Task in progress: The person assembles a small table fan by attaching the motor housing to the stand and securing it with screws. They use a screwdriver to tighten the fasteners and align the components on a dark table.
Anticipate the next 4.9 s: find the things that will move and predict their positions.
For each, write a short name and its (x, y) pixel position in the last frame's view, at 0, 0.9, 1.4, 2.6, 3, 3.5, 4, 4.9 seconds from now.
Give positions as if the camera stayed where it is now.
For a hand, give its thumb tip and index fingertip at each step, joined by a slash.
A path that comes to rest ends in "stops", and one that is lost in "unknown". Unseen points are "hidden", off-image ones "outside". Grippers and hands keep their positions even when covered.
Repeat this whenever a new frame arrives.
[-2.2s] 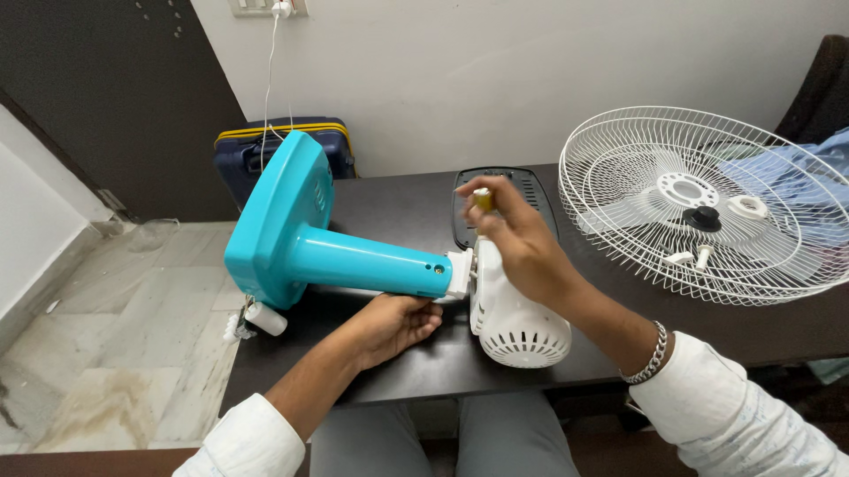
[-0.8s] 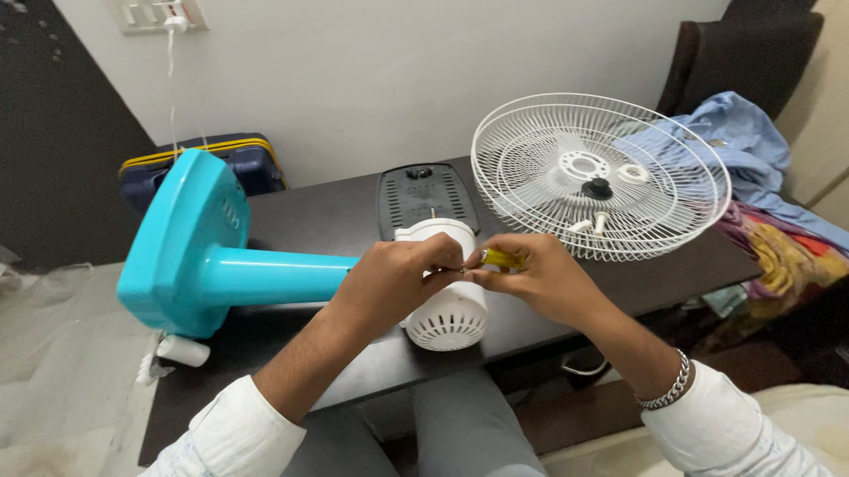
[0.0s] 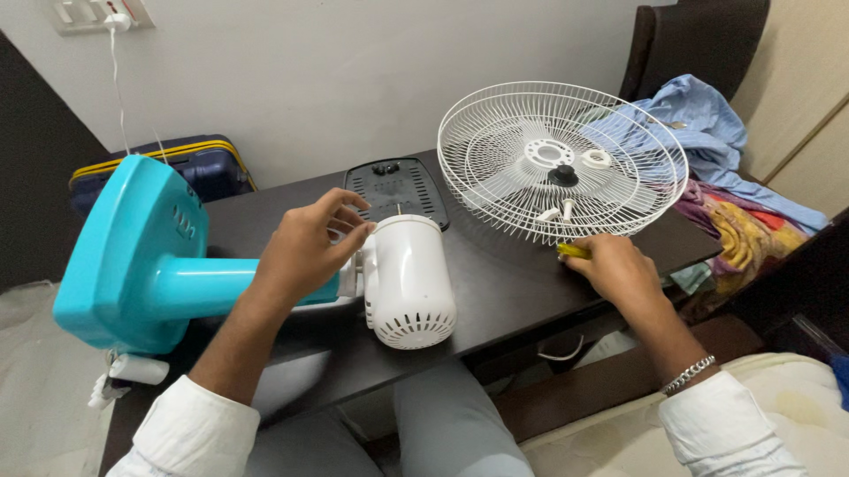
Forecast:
turquoise fan stand: (166, 276) (165, 280) (131, 265) (134, 256) (134, 257) (133, 259) (143, 255) (150, 251)
white fan motor housing: (407, 281) (403, 285) (399, 268) (400, 255) (395, 257) (402, 253) (405, 251) (409, 260)
yellow-handled screwdriver: (574, 250) (460, 266) (466, 254) (459, 265) (453, 272) (454, 266) (457, 258) (460, 259)
left hand: (371, 231)/(362, 212) (325, 316)/(323, 271) (316, 290)/(321, 234) (316, 287)/(317, 244) (309, 288)/(319, 250) (315, 283)/(318, 238) (315, 279)/(322, 275) (269, 256)/(253, 247)
right hand: (565, 262)/(573, 246) (431, 261)/(436, 259) (421, 284)/(427, 228) (421, 298)/(429, 204) (418, 299)/(419, 219) (420, 292)/(427, 228) (422, 286)/(430, 222) (417, 283)/(431, 225)

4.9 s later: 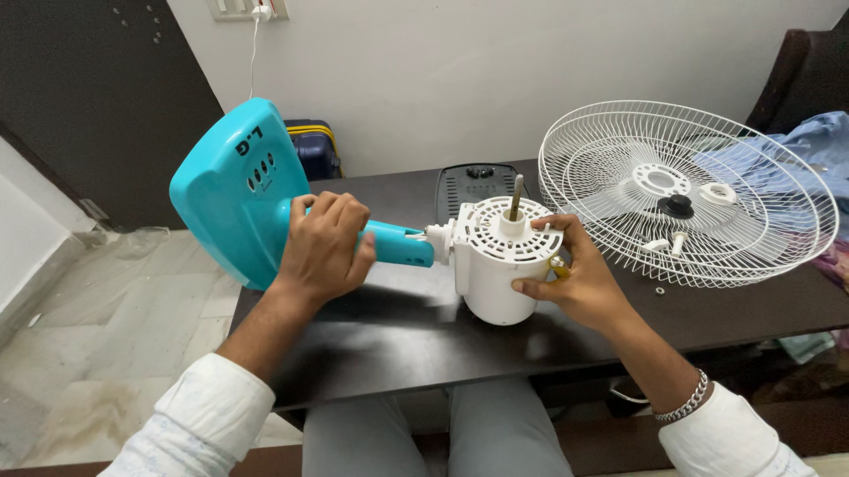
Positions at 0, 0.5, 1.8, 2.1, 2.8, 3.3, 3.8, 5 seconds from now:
turquoise fan stand: (275, 215) (293, 216) (301, 217) (301, 217) (301, 217) (301, 217) (301, 217) (312, 228)
white fan motor housing: (504, 261) (500, 280) (492, 299) (487, 306) (487, 306) (487, 306) (487, 306) (497, 315)
yellow-handled screwdriver: (560, 269) (564, 254) (577, 268) (653, 281) (709, 295) (707, 301) (698, 306) (554, 303)
metal bolt: hidden hidden hidden hidden (689, 261) (699, 274) (689, 272) (640, 274)
left hand: (375, 235)/(363, 225) (387, 261)/(376, 233) (470, 259)/(477, 250) (584, 281)/(587, 271) (578, 232)/(582, 218) (547, 224)/(547, 223) (551, 223)/(548, 224) (402, 292)/(395, 240)
right hand: (512, 286)/(533, 230) (525, 256)/(536, 231) (537, 274)/(534, 257) (610, 274)/(586, 261) (681, 291)/(670, 265) (703, 306)/(696, 280) (690, 310)/(680, 287) (524, 294)/(543, 251)

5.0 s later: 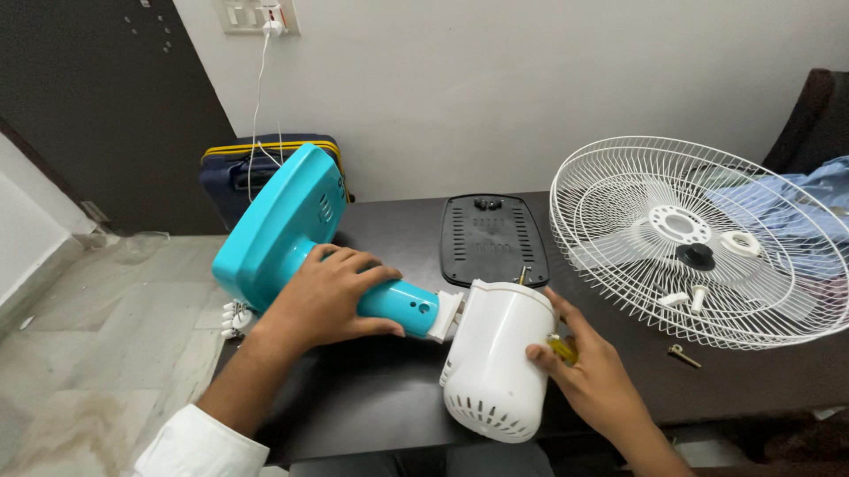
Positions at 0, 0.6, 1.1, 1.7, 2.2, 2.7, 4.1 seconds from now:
turquoise fan stand: (308, 256) (280, 262) (268, 264) (271, 268) (261, 266) (265, 265) (258, 267)
white fan motor housing: (500, 358) (493, 340) (490, 342) (505, 347) (522, 344) stops
yellow-handled screwdriver: (562, 350) (559, 305) (465, 353) (476, 368) (484, 364) (457, 338) (462, 331)
left hand: (401, 334)/(396, 275) (400, 335)/(400, 278) (394, 333)/(406, 283) (383, 354)/(407, 300) (376, 354)/(400, 304) (362, 376)/(404, 324) (371, 365)/(411, 343)
right hand: (531, 341)/(551, 290) (510, 328)/(538, 271) (453, 363)/(440, 341) (480, 384)/(467, 363) (483, 377)/(482, 356) (459, 360)/(451, 322) (459, 349)/(454, 319)

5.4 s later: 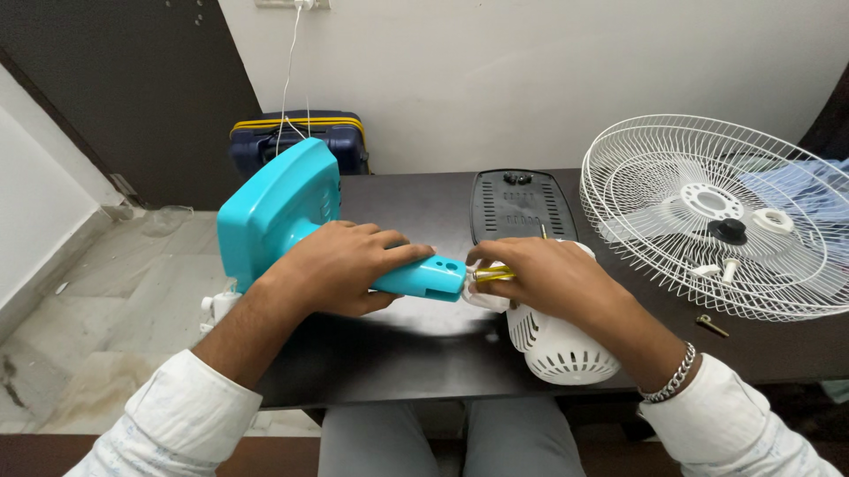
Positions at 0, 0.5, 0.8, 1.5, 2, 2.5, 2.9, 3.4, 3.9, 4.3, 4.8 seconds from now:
yellow-handled screwdriver: (492, 274) (481, 281) (471, 290) (472, 292) (480, 294) (500, 290) (502, 298) (489, 295) (484, 291) (487, 294) (494, 292)
left hand: (390, 299)/(431, 252) (382, 306)/(441, 265) (395, 299)/(440, 276) (405, 294)/(438, 274) (404, 282)/(444, 277) (410, 281)/(449, 272) (393, 294)/(438, 247) (407, 285)/(436, 238) (405, 289)/(438, 241) (405, 288)/(439, 242) (393, 291)/(435, 247)
right hand: (473, 296)/(472, 266) (470, 299)/(445, 263) (473, 303)/(438, 266) (467, 302)/(440, 265) (481, 306)/(447, 268) (490, 298)/(481, 274) (498, 312)/(472, 288) (481, 305)/(466, 278) (484, 291)/(468, 277) (486, 293)/(472, 279) (486, 300)/(469, 277)

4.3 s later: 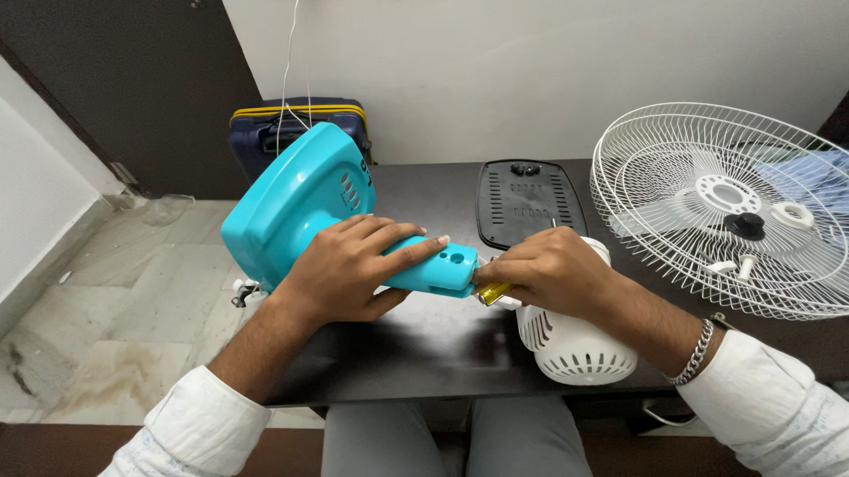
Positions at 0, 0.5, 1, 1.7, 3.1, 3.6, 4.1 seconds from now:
white fan motor housing: (574, 315) (575, 315) (550, 309) (538, 310) (547, 311) (532, 310) (529, 307)
yellow-handled screwdriver: (494, 293) (502, 291) (530, 278) (574, 286) (637, 294) (585, 274) (580, 277)
left hand: (409, 285)/(445, 238) (396, 288)/(440, 244) (371, 288)/(416, 253) (443, 336)/(442, 269) (456, 331)/(450, 285) (462, 338)/(456, 272) (462, 325)/(463, 266)
right hand: (493, 292)/(479, 277) (492, 299)/(476, 275) (521, 288)/(515, 270) (535, 321)/(541, 274) (587, 305)/(594, 274) (559, 274)/(566, 252) (547, 282)/(561, 261)

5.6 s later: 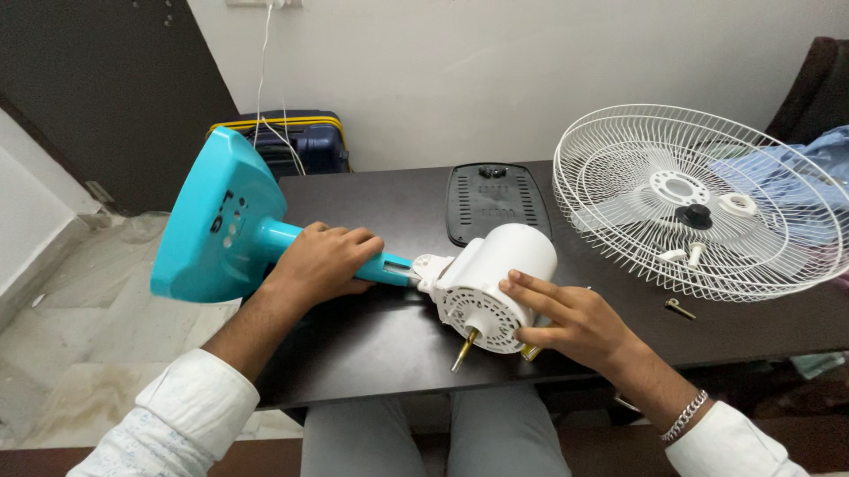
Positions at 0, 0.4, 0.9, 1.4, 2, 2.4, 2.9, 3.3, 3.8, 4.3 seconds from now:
turquoise fan stand: (259, 236) (262, 242) (264, 245) (260, 244) (281, 243) (299, 235) stops
white fan motor housing: (496, 289) (503, 287) (505, 287) (502, 285) (508, 286) (520, 283) stops
yellow-handled screwdriver: (531, 350) (549, 357) (558, 360) (553, 349) (552, 345) (567, 347) stops
bundled white power cord: hidden hidden hidden hidden hidden hidden hidden hidden (235, 143) (251, 169)
left hand: (365, 286)/(369, 252) (373, 253)/(377, 245) (384, 282)/(395, 244) (359, 268)/(341, 252) (252, 303)/(242, 276) (199, 237)/(252, 226) (285, 279)/(286, 258) (255, 228)/(257, 219) (253, 150)/(249, 135) (261, 189)/(258, 168)
right hand: (521, 321)/(527, 328) (538, 328)/(535, 335) (536, 364)/(541, 338) (514, 348)/(514, 295) (515, 324)/(522, 295) (530, 319)/(542, 294) (533, 325)/(548, 298) stops

